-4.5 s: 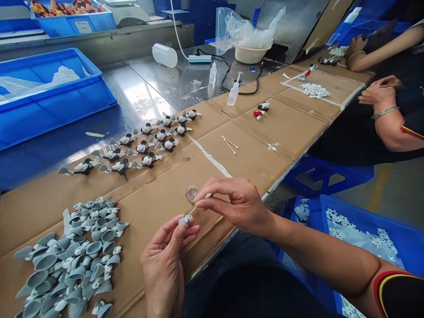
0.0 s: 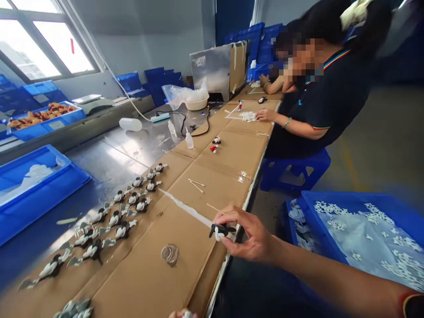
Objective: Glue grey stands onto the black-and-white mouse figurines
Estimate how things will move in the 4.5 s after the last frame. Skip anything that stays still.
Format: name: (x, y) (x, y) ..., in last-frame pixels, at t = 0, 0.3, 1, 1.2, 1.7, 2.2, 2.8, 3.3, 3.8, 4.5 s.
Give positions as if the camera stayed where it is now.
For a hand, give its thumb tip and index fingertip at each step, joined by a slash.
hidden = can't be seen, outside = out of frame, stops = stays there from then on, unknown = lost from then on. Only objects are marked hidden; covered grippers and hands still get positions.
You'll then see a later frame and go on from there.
wooden cotton swab: (216, 209) (213, 241) (210, 278) (213, 286) (211, 289) (209, 298) (210, 309) stops
grey cone stand with white tip: hidden (188, 317) outside outside outside outside outside outside outside outside
black-and-white mouse figurine: (221, 231) (221, 272) (214, 313) outside outside outside outside stops
right hand: (225, 237)/(218, 224) (220, 283)/(213, 262) outside/(207, 306) outside/(207, 312) outside/(206, 315) outside outside outside outside outside

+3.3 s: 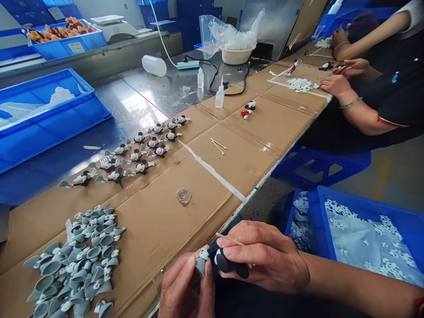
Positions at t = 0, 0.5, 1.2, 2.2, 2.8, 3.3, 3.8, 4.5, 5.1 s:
wooden cotton swab: (230, 238) (230, 240) (232, 239) (232, 235) (228, 225) (227, 224) (229, 231) (228, 204) (230, 223)
grey cone stand with white tip: (201, 262) (202, 263) (203, 261) (204, 262) (202, 257) (203, 258) (204, 262) (204, 239) (203, 262)
black-and-white mouse figurine: (229, 262) (230, 264) (230, 263) (230, 264) (229, 254) (231, 253) (232, 258) (233, 230) (234, 254)
left hand: (207, 258)/(195, 259) (207, 259)/(195, 259) (207, 260)/(195, 259) (208, 261)/(197, 254) (211, 264)/(196, 248) (204, 266)/(194, 249) (201, 269)/(200, 252) (217, 257)/(188, 234) (215, 267)/(199, 249)
right hand: (229, 270)/(225, 252) (229, 272)/(227, 256) (229, 269)/(226, 254) (231, 270)/(226, 254) (228, 266)/(224, 244) (230, 269)/(224, 241) (234, 276)/(226, 250) (227, 237)/(226, 219) (233, 266)/(229, 243)

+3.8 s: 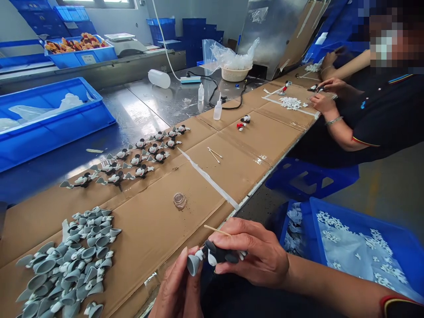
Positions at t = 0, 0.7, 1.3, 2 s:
wooden cotton swab: (218, 231) (219, 207) (220, 224) (221, 220)
grey cone stand with white tip: (195, 261) (196, 238) (194, 260) (192, 254)
black-and-white mouse figurine: (219, 254) (222, 231) (221, 251) (218, 249)
left hand: (192, 268)/(192, 251) (207, 255)/(182, 234) (204, 264)/(192, 247) (203, 265)/(170, 239)
right hand: (220, 270)/(215, 246) (217, 237)/(216, 220) (220, 263)/(217, 240) (217, 261)/(216, 239)

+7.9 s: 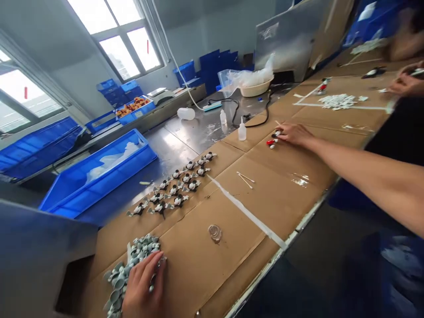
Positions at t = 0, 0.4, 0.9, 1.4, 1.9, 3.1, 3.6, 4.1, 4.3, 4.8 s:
wooden cotton swab: (280, 125) (305, 135) (260, 199) (263, 201) (250, 233) (228, 278) (222, 230) (217, 228) stops
black-and-white mouse figurine: (278, 134) (291, 147) (255, 216) (252, 217) (251, 213) stops
grey cone stand with white tip: hidden hidden hidden (183, 287) (203, 297) (220, 301) (213, 279) (210, 275) (213, 275) (214, 265)
grey cone stand with white tip: hidden hidden (148, 240) (182, 255) stops
left hand: (159, 259)/(161, 249) (156, 238)/(153, 236) (149, 242)/(143, 234) (183, 295)/(176, 282) (204, 304)/(193, 289) (219, 307)/(208, 291) (216, 284)/(209, 271) (212, 278)/(207, 267) (213, 279)/(207, 267) (215, 269)/(211, 260)
right hand: (273, 124)/(273, 129) (292, 154)/(290, 142) (261, 220)/(255, 206) (256, 225)/(255, 211) (252, 252)/(243, 250) (237, 308)/(227, 307) (226, 234)/(219, 231) (216, 228)/(215, 229) (216, 229)/(214, 230) (219, 220)/(221, 227)

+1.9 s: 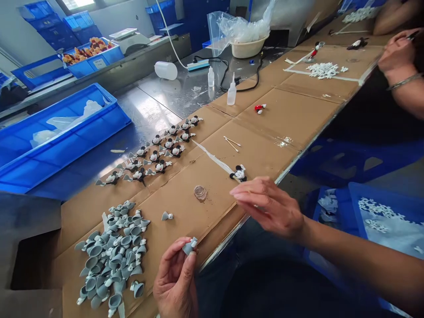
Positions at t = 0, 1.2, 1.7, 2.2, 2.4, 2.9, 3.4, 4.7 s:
wooden cotton swab: (241, 183) (217, 226) (211, 185) (205, 185) (204, 185) (207, 183) (211, 203) (205, 186)
grey cone stand with white tip: (189, 246) (206, 247) (201, 230) (198, 227) (199, 227) (201, 219) stops
left hand: (191, 252)/(179, 242) (206, 252)/(195, 241) (204, 234)/(195, 225) (200, 229)/(193, 222) (199, 231)/(193, 222) (203, 221)/(197, 216) stops
right hand: (241, 201)/(236, 198) (226, 249)/(218, 249) (216, 188)/(208, 186) (204, 185)/(202, 187) (203, 186)/(201, 188) (207, 178)/(208, 185) (211, 198)/(213, 206) (205, 183)/(205, 189)

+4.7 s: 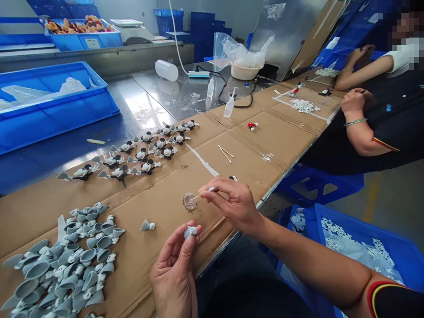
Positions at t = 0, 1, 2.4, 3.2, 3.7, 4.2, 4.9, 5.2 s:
wooden cotton swab: (201, 194) (202, 202) (205, 221) (253, 166) (237, 164) (246, 176) (246, 208) (248, 215)
black-and-white mouse figurine: (233, 179) (233, 179) (233, 179) (233, 179) (234, 184) (245, 196) (244, 243) (248, 251)
grey cone stand with white tip: (190, 232) (191, 230) (193, 231) hidden hidden (213, 244) (208, 262) (214, 269)
right hand: (202, 191)/(200, 197) (202, 193)/(207, 204) (204, 220)/(204, 226) (250, 183)/(243, 171) (234, 190)/(232, 175) (240, 207)/(242, 191) (240, 256)/(245, 235) (244, 264)/(252, 246)

